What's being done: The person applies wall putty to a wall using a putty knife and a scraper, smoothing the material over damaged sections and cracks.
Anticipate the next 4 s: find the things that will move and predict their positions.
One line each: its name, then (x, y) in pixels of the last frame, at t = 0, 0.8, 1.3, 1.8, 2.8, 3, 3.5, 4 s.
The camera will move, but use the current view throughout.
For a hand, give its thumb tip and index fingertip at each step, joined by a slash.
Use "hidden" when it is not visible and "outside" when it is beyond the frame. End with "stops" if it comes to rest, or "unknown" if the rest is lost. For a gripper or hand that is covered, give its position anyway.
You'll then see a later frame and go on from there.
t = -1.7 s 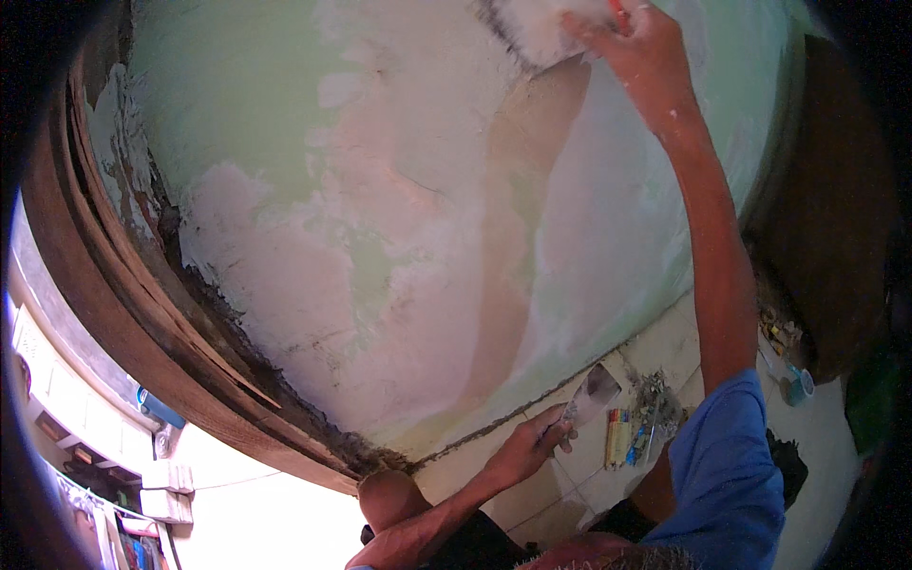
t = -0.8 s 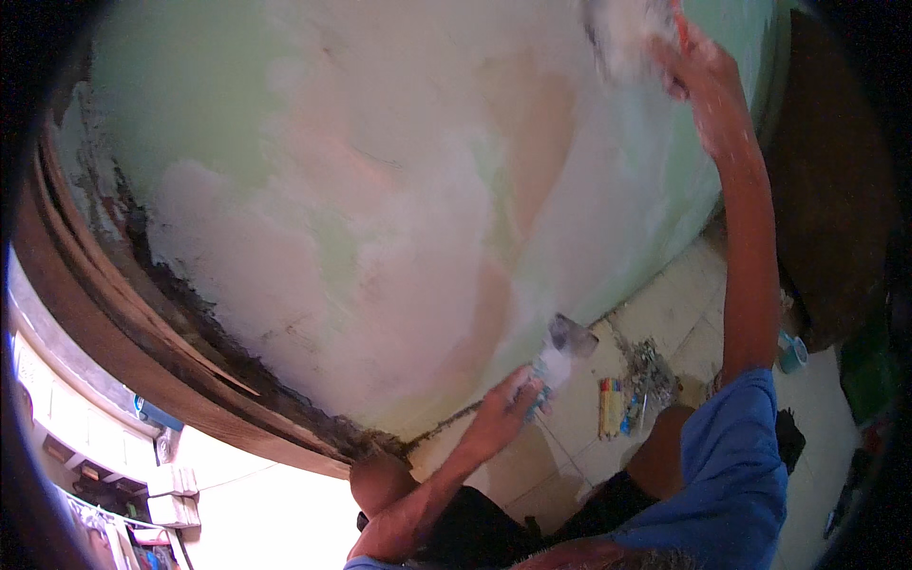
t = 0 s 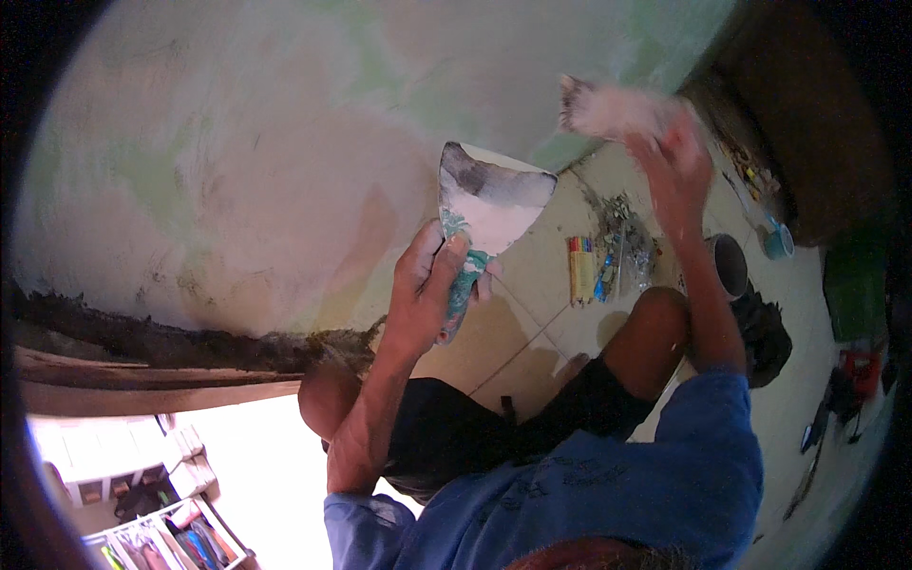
flat rectangular scraper with orange grip: (620, 111) (534, 167) outside hidden hidden outside hidden outside
putty knife with teal handle: (482, 217) (506, 234) (526, 240) stops
left hand: (463, 236)/(479, 240) (495, 269)/(496, 260) (506, 272)/(508, 266) (505, 277)/(508, 268) (503, 278)/(510, 262) stops
right hand: (626, 137)/(633, 115) (571, 191)/(568, 165) outside unknown

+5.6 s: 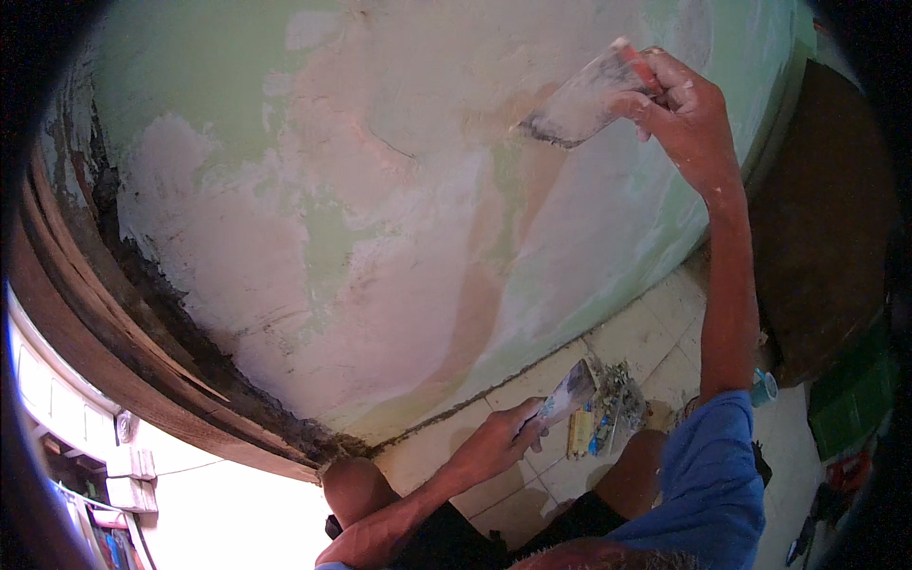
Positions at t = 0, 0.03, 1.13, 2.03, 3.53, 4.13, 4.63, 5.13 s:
flat rectangular scraper with orange grip: (589, 100) (584, 100) (564, 14) (594, 74) (587, 305) (529, 67) (562, 115) (577, 55)
putty knife with teal handle: (566, 395) (566, 395) (565, 395) (553, 390) (548, 379) (553, 388) stops
left hand: (544, 422)/(548, 411) (545, 422)/(548, 411) (546, 423)/(549, 409) (532, 413)/(530, 407) (529, 413)/(527, 403) (536, 411)/(532, 408) stops
right hand: (622, 83)/(622, 50) (621, 83)/(619, 50) outside (634, 96)/(619, 71) (604, 330)/(608, 308) (582, 84)/(575, 65) (599, 116)/(605, 105) (624, 63)/(617, 32)

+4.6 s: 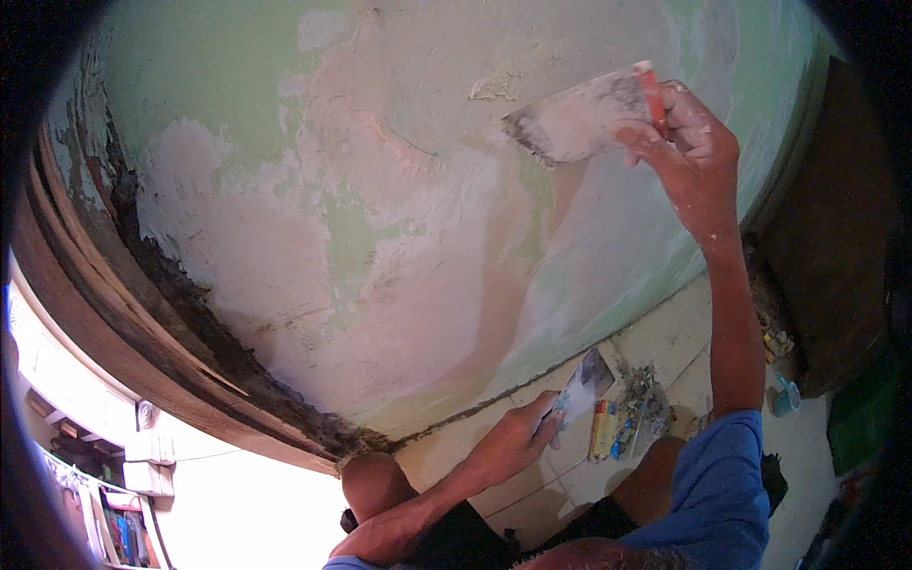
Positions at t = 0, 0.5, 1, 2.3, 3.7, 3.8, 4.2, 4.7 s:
flat rectangular scraper with orange grip: (584, 117) (598, 55) (548, 95) (640, 152) (574, 140) (573, 140) (616, 177) (576, 146)
right hand: (621, 117)/(628, 106) (643, 64)/(636, 32) (589, 91)/(608, 76) (673, 108)/(654, 90) (531, 46)/(543, 40) (532, 45)/(544, 42) (578, 62)/(590, 63) (535, 45)/(545, 44)

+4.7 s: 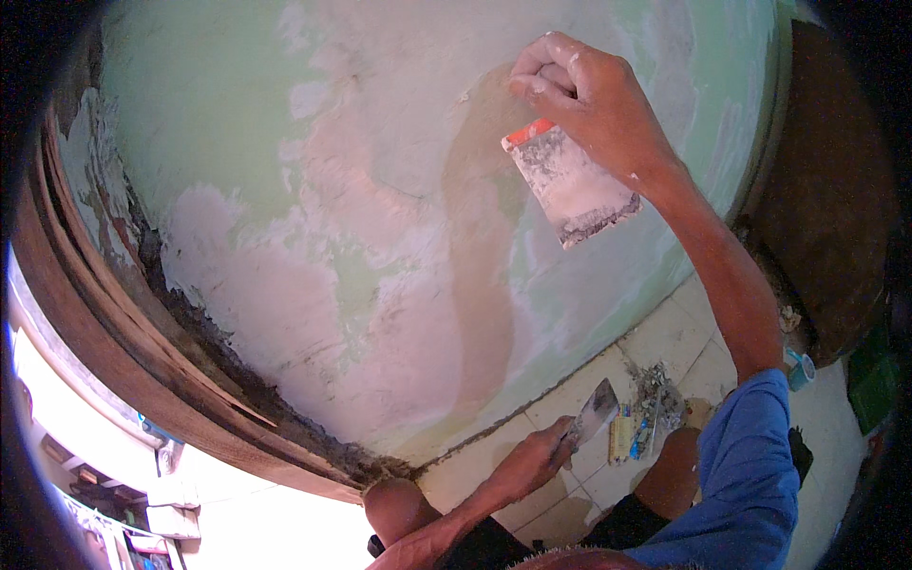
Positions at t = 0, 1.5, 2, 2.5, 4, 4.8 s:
flat rectangular scraper with orange grip: (570, 182) (614, 325) (584, 105) (511, 67) (570, 56) (544, 95)
putty knife with teal handle: (591, 415) (605, 457) (610, 450) stops
left hand: (573, 441)/(574, 431) (581, 482)/(585, 460) (587, 471)/(586, 452) stops
right hand: (519, 82)/(529, 77) (629, 316)/(623, 303) (613, 87)/(606, 55) (511, 27)/(503, 6) (610, 29)/(614, 18) (583, 80)/(582, 56)

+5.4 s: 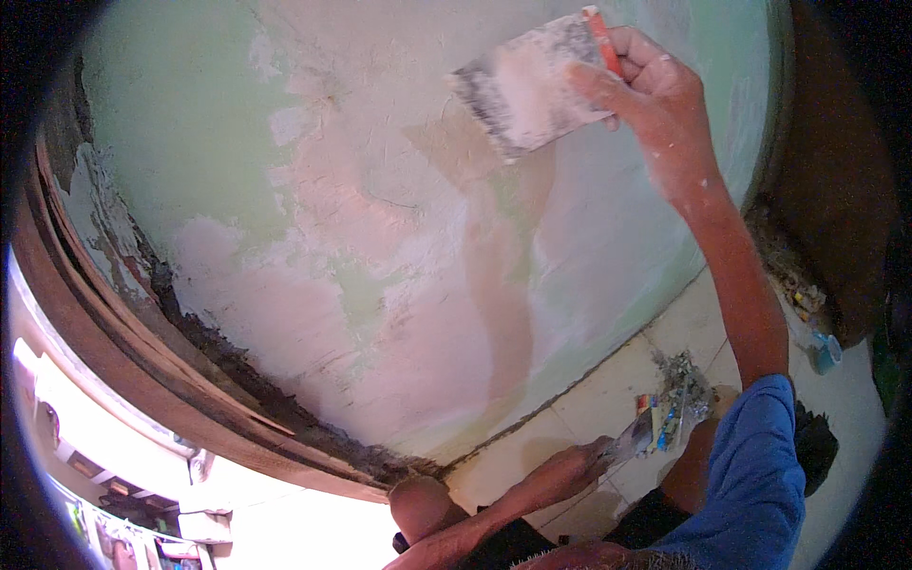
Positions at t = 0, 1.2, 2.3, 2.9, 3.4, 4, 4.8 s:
flat rectangular scraper with orange grip: (533, 85) (596, 90) (484, 92) (541, 106) (586, 33) (531, 14) (482, 57)
right hand: (577, 64)/(568, 41) (624, 103)/(623, 87) (520, 71)/(539, 58) (555, 60)/(559, 35) outside outside (510, 43)/(525, 36)

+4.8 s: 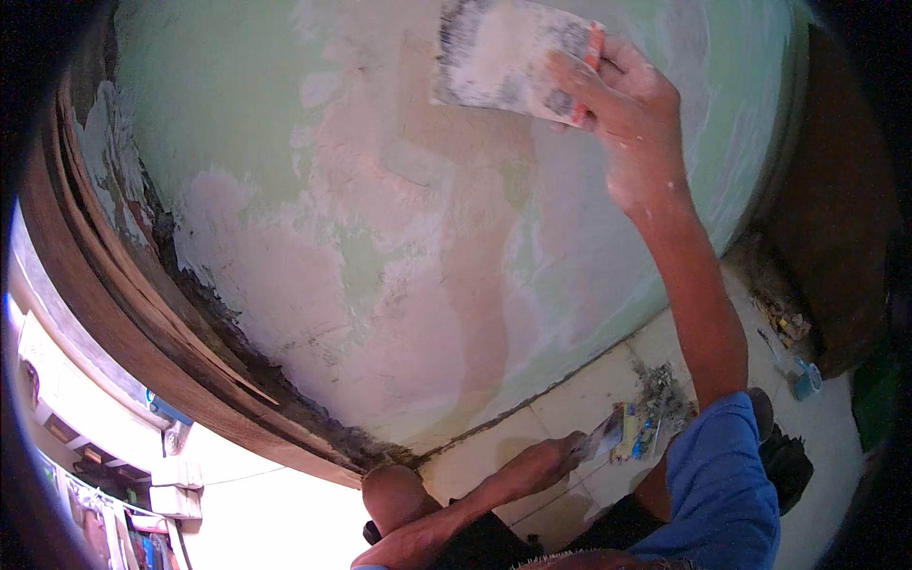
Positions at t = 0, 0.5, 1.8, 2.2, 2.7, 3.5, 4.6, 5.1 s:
flat rectangular scraper with orange grip: (513, 57) (559, 82) (578, 139) (628, 134) (612, 245) (536, 236) (489, 159) (504, 150)
putty knife with teal handle: (601, 439) (600, 435) (592, 435) (597, 435) (565, 418) (583, 407) (583, 427) (587, 426)
left hand: (580, 459)/(580, 440) (580, 456)/(581, 439) (576, 454)/(577, 441) (576, 459)/(579, 441) (552, 437)/(549, 425) (565, 426)/(567, 411) (563, 450)/(563, 434) (562, 450)/(565, 434)
right hand: (540, 48)/(553, 43) (583, 88)/(595, 79) (605, 135)/(616, 107) (658, 140)/(666, 126) (632, 264)/(624, 238) (569, 249)/(585, 171) (510, 170)/(535, 129) (513, 156)/(538, 127)

